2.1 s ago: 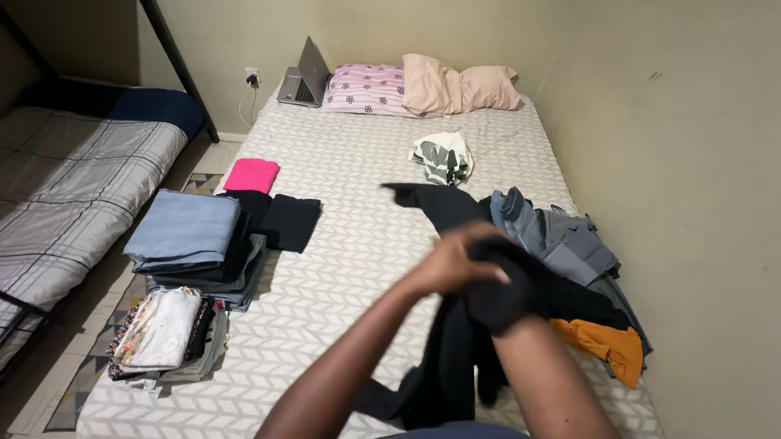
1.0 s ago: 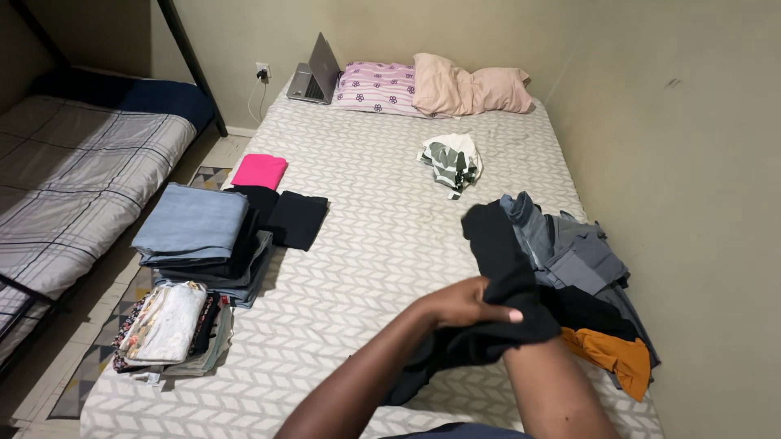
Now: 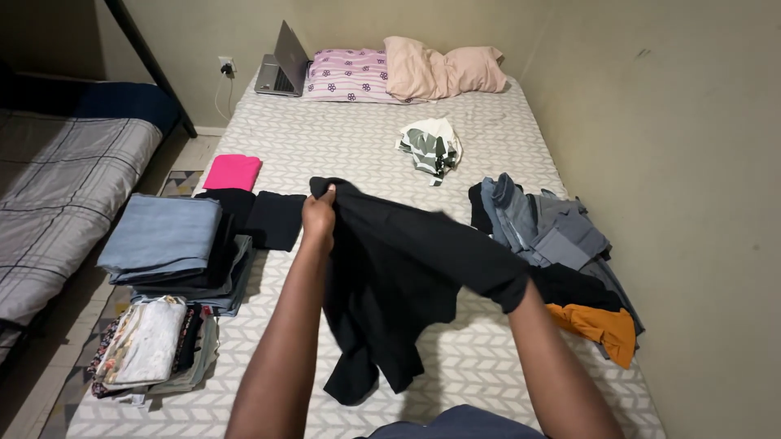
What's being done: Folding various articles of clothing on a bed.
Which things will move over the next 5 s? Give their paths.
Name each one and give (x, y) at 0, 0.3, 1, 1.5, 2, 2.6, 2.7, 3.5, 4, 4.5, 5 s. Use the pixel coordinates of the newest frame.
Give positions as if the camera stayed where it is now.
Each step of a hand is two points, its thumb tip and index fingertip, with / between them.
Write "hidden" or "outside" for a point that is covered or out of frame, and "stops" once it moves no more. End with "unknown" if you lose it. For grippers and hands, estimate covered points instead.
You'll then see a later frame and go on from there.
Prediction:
black long-sleeved collared shirt: (393, 268) (359, 256) (372, 225) (382, 217) (375, 258) (404, 292) (396, 260) (379, 239) (378, 234) stops
left hand: (337, 183)/(341, 194) (275, 185)/(274, 197) (346, 144)/(352, 138) (373, 165)/(364, 128) (336, 182)/(322, 169) (322, 190)/(330, 208) (351, 180)/(352, 180) (355, 304)/(359, 303) (362, 314)/(366, 318) (368, 296)/(370, 300) (358, 285)/(365, 275)
right hand: (452, 248)/(446, 218) (533, 262)/(522, 246) (432, 242)/(432, 229) (389, 263)/(391, 242) (444, 246)/(441, 252) (469, 226)/(465, 229) (458, 209)/(461, 200) (424, 319)/(426, 308) (416, 324)/(420, 325) (484, 237)/(498, 229) (405, 314)/(401, 300)

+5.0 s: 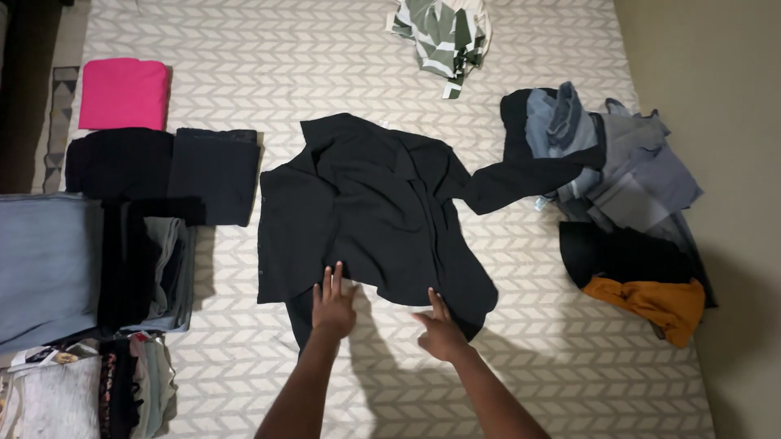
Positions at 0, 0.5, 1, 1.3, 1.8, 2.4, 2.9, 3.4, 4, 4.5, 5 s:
black long-sleeved collared shirt: (372, 217) (373, 223) (388, 272) (388, 271) (390, 262) (395, 274) (396, 267) (392, 268) (387, 250) (372, 243) (386, 249)
left hand: (351, 309)/(358, 287) (328, 321)/(333, 300) (342, 372)/(348, 373) (359, 355)/(355, 362) (394, 293)/(391, 284) (396, 227)/(381, 225) (390, 220)/(395, 215) (401, 203)/(394, 208) (387, 148)/(380, 140) (406, 232)/(408, 230) (395, 258)/(401, 264)
right hand: (419, 342)/(412, 319) (468, 320)/(460, 303) (488, 344)/(485, 346) (486, 336)/(481, 333) (469, 344)/(463, 340) (447, 192)/(440, 188) (453, 188)/(441, 183) (442, 199)/(445, 192) (446, 150)/(449, 147) (423, 260)/(426, 256) (416, 289)/(419, 270)

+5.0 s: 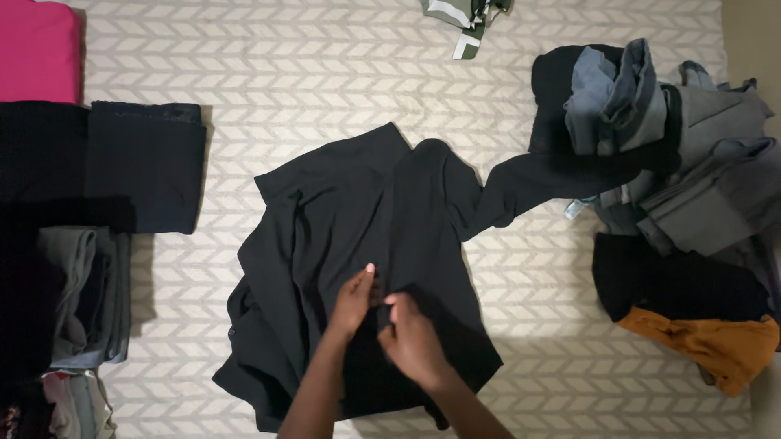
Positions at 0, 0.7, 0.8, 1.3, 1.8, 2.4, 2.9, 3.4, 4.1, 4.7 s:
black long-sleeved collared shirt: (360, 262) (362, 274) (364, 276) (365, 281) (364, 268) (375, 290) (375, 295) (365, 325) (349, 325) (378, 322)
left hand: (372, 271)/(380, 274) (383, 325)/(376, 322) (383, 328)/(379, 324) (394, 360)/(378, 349) (398, 364)/(391, 368) (383, 408)/(395, 402) outside/(395, 421) (286, 391)/(283, 388) outside/(180, 438) outside
right hand: (392, 323)/(397, 300) (461, 272)/(472, 273) (464, 279)/(475, 283) (476, 313)/(478, 317) (489, 344)/(484, 335) (495, 372)/(496, 353) (490, 387)/(488, 381) (438, 365)/(451, 378) outside/(310, 424) (405, 339)/(402, 335)

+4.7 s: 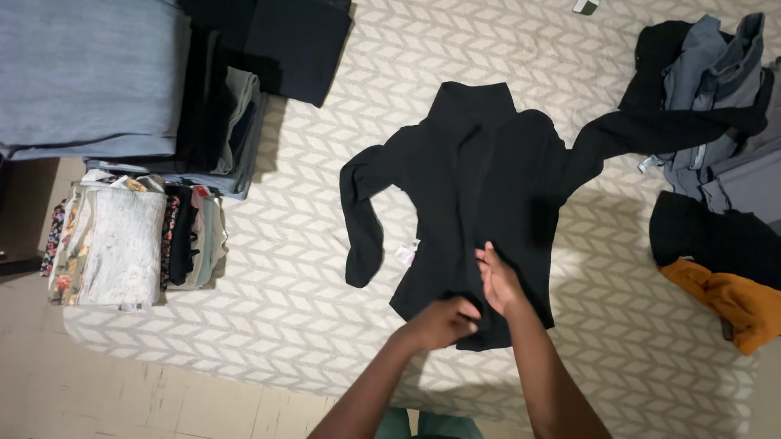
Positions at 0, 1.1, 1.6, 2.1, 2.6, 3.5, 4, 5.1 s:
black long-sleeved collared shirt: (470, 219) (474, 216) (465, 214) (473, 203) (471, 213) stops
left hand: (468, 324)/(469, 318) (293, 236)/(278, 219) (342, 195)/(342, 196) (311, 162)/(307, 166) (402, 249)/(402, 249) (390, 296)/(388, 299) (383, 296)/(379, 292) (464, 203)/(466, 169)
right hand: (485, 246)/(472, 250) (464, 275)/(475, 266) (454, 130)/(455, 140) (491, 92)/(497, 97) (481, 202)/(488, 214) (470, 324)/(479, 325) (482, 291)/(480, 295) (483, 140)/(489, 162)

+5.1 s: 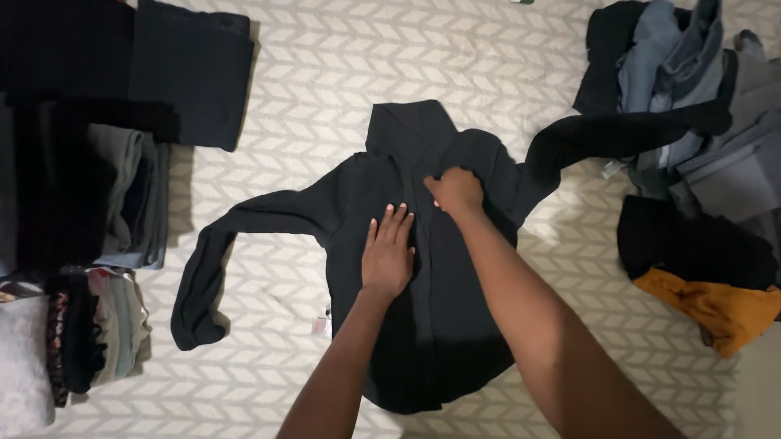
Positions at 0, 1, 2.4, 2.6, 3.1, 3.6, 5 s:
black long-sleeved collared shirt: (425, 262) (427, 247) (405, 254) (401, 241) (404, 239) (417, 235) (430, 145)
left hand: (412, 250)/(410, 214) (388, 290)/(388, 261) (323, 170)/(314, 164) (297, 175)/(290, 171) (335, 149)/(325, 134) (336, 128)/(331, 126) outside
right hand: (426, 174)/(438, 195) (505, 297)/(502, 300) (389, 117)/(396, 110) (382, 120)/(398, 112) (398, 119)/(402, 106) (514, 127)/(509, 127) outside

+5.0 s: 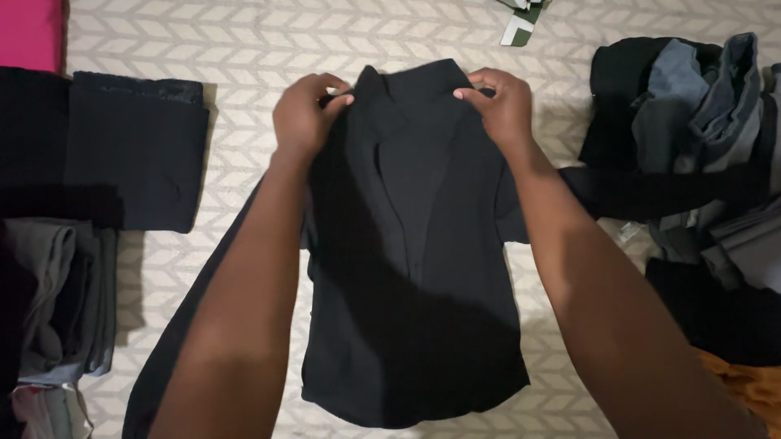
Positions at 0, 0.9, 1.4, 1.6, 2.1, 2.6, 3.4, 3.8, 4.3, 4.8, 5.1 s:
black long-sleeved collared shirt: (412, 250) (411, 273) (414, 281) (414, 283) (417, 279) (420, 291) (412, 267) (420, 271) (419, 270) (442, 276) (454, 298)
left hand: (355, 104)/(344, 90) (415, 391)/(406, 352) (330, 355)/(312, 344) (331, 366)/(329, 366) (335, 374)/(327, 371) (449, 347)/(435, 320) (486, 323)/(480, 285) (502, 215)/(499, 197) (510, 194)/(507, 158) (520, 258)/(521, 222) (518, 264)/(527, 232)
right hand: (455, 97)/(465, 85) (442, 364)/(447, 332) (512, 341)/(517, 335) (512, 359)/(508, 350) (509, 360)/(508, 361) (533, 242)/(526, 247) (578, 237)/(588, 222) (625, 237)/(590, 228) (603, 249)/(596, 222) (732, 232)/(713, 202) (581, 273)/(595, 238)

